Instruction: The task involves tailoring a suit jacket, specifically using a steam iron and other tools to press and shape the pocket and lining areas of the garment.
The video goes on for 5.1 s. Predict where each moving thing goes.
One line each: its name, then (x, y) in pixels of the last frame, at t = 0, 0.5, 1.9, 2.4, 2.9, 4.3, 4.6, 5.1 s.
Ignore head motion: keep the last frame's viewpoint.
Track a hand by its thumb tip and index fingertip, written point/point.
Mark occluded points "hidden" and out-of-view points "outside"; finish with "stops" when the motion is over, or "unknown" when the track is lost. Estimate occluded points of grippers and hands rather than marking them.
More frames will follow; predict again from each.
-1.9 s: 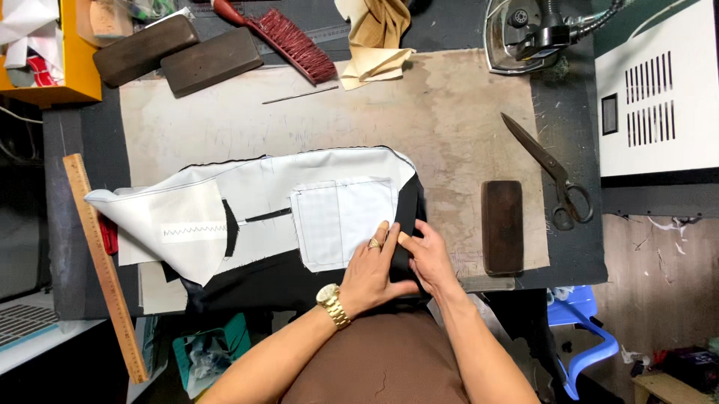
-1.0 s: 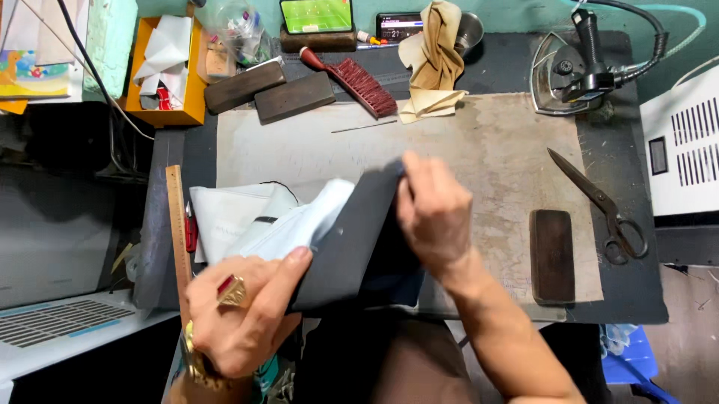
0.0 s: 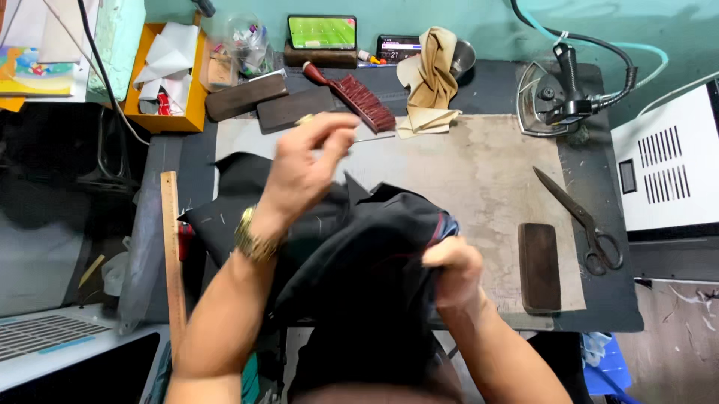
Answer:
black jacket panel with navy lining: (343, 247) (352, 240) (379, 253) (365, 257) (353, 260) (384, 238) (406, 229) (374, 225)
dark rounded iron pressing block: (539, 267) (539, 267) (539, 267) (539, 267) (539, 267) (539, 267) (550, 254) (557, 268)
left hand: (349, 130)/(362, 122) (367, 252)/(351, 229) (250, 248)/(259, 242) unknown
right hand: (399, 285)/(364, 258) (433, 217)/(423, 203) (558, 222)/(566, 233) unknown

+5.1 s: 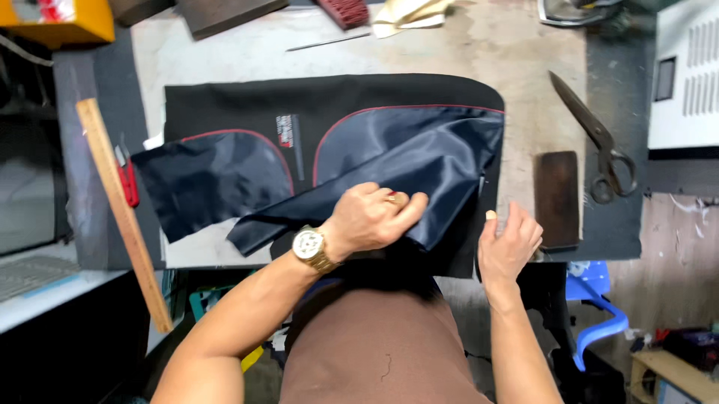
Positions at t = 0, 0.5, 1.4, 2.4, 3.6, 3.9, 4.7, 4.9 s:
black jacket panel with navy lining: (326, 168) (321, 168) (350, 171) (336, 177) (324, 178) (331, 194) (354, 184) (360, 176)
left hand: (405, 207)/(419, 200) (384, 182)/(405, 170) (454, 248)/(484, 228) (164, 141)/(152, 135) (180, 149)/(166, 157) (158, 175)/(152, 166) (387, 162)/(392, 149) (416, 152)/(418, 128)
right hand: (487, 218)/(503, 204) (452, 177)/(453, 181) (490, 180)/(499, 161) (489, 215)/(492, 202) (474, 202)/(493, 210) (525, 241)/(525, 243) (416, 162)/(413, 155) (428, 158)/(429, 148)

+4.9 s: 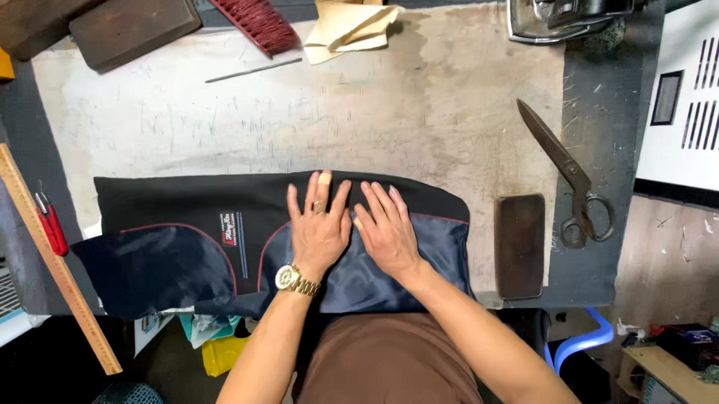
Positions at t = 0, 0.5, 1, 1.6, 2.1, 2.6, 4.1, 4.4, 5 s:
black jacket panel with navy lining: (275, 241) (286, 244) (296, 248) (297, 246) (310, 243) (310, 245) (322, 258) (317, 247) (300, 244)
dark rounded iron pressing block: (520, 246) (520, 246) (520, 246) (520, 246) (520, 246) (520, 246) (549, 261) stops
tan and cream pressing cloth: (348, 27) (348, 27) (348, 27) (348, 27) (348, 27) (348, 27) (348, 27) (348, 27) outside
left hand: (346, 205)/(346, 180) (363, 210)/(370, 188) (414, 224)/(429, 200) (399, 212)/(410, 193) (453, 202)/(455, 195) (453, 204)/(448, 202) (467, 212)/(456, 213) (436, 135)/(436, 125) outside
right hand: (358, 215)/(358, 203) (376, 215)/(378, 197) (429, 234)/(439, 216) (415, 225)/(428, 208) (463, 210)/(471, 195) (503, 227)/(518, 218) (463, 226)/(472, 216) (459, 204)/(469, 196) (459, 207)/(464, 202)

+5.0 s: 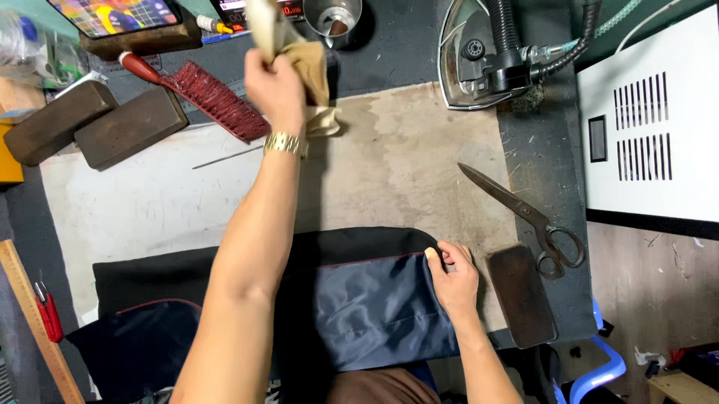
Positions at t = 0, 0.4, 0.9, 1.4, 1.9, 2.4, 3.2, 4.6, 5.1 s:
black jacket panel with navy lining: (286, 303) (282, 300) (296, 294) (295, 299) (281, 303) (279, 303) (331, 301) (336, 299) (321, 302)
tan and cream pressing cloth: (301, 70) (279, 112) stops
small brown wetting sponge: (337, 27) (337, 27) (332, 106) (328, 175) (325, 237) (328, 230) hidden (440, 239) (373, 228)
left hand: (276, 64)/(276, 66) (312, 23)/(315, 24) (337, 18)/(330, 24) unknown
right hand: (433, 252)/(437, 246) (431, 253)/(436, 247) (433, 256)/(437, 250) (389, 251)/(390, 246) (341, 272)/(338, 264) (381, 268)/(378, 264) (405, 284)/(407, 275) (405, 283)/(409, 271) (401, 284)/(402, 271)

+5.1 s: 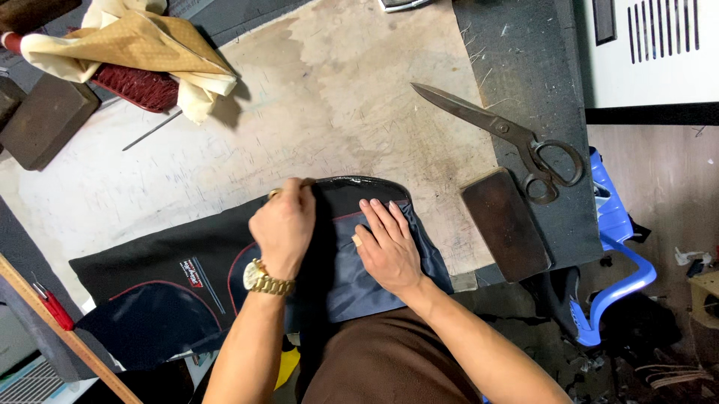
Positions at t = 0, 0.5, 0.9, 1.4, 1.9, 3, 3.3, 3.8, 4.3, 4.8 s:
black jacket panel with navy lining: (247, 275) (242, 277) (242, 276) (241, 276) (228, 281) (218, 282) (219, 285) (223, 285) (232, 281) (218, 290)
small brown wetting sponge: (309, 182) (329, 174) (292, 186) (246, 199) (203, 212) (98, 242) (147, 240) (150, 235) (161, 231) (101, 252)
left hand: (309, 191)/(303, 189) (332, 180)/(329, 181) (382, 197)/(390, 192) (263, 206)/(263, 208) (208, 216)/(209, 213) (99, 249)/(103, 245) (144, 248)/(149, 242) (151, 240)/(154, 241) (159, 238)/(163, 242) (97, 262)/(106, 258)
right hand: (354, 236)/(355, 222) (352, 236)/(353, 226) (353, 235)/(356, 225) (350, 237)/(352, 226) (300, 238)/(296, 226) (191, 297)/(186, 289) (198, 314)/(193, 310) (201, 315)/(202, 308) (204, 316)/(208, 309) (202, 313)/(201, 307)

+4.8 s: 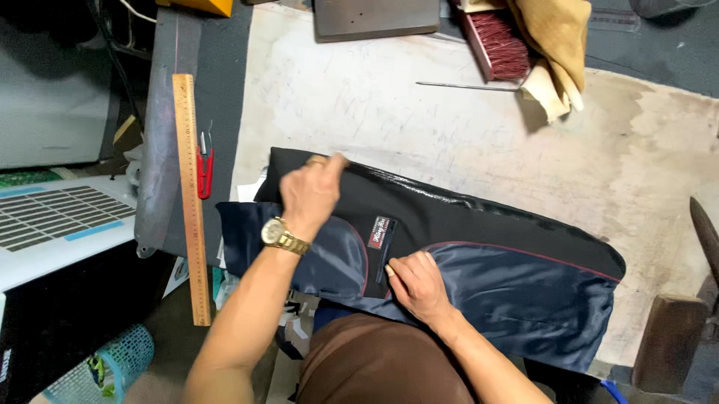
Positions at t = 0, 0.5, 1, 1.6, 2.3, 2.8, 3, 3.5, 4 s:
black jacket panel with navy lining: (410, 258) (408, 259) (405, 255) (409, 254) (408, 249) (440, 261) stops
dark rounded iron pressing block: (670, 346) (670, 346) (670, 346) (670, 346) (670, 346) (670, 346) (670, 346) (670, 346) (671, 311)
small brown wetting sponge: (344, 160) hidden hidden (275, 141) hidden hidden hidden hidden hidden
left hand: (335, 167)/(341, 168) (285, 162)/(292, 156) (252, 147)/(259, 152) (268, 145)/(272, 148) (395, 184)/(392, 186) (472, 190)/(468, 187) (525, 213)/(518, 209) (701, 217)/(692, 213) (632, 192)/(626, 191)
right hand: (389, 271)/(389, 264) (379, 262)/(381, 260) (268, 203)/(264, 192) (268, 204)/(264, 184) (381, 237)/(383, 226) (549, 315)/(553, 307) (595, 326)/(600, 319) (662, 356)/(669, 348) (657, 325)/(688, 320)

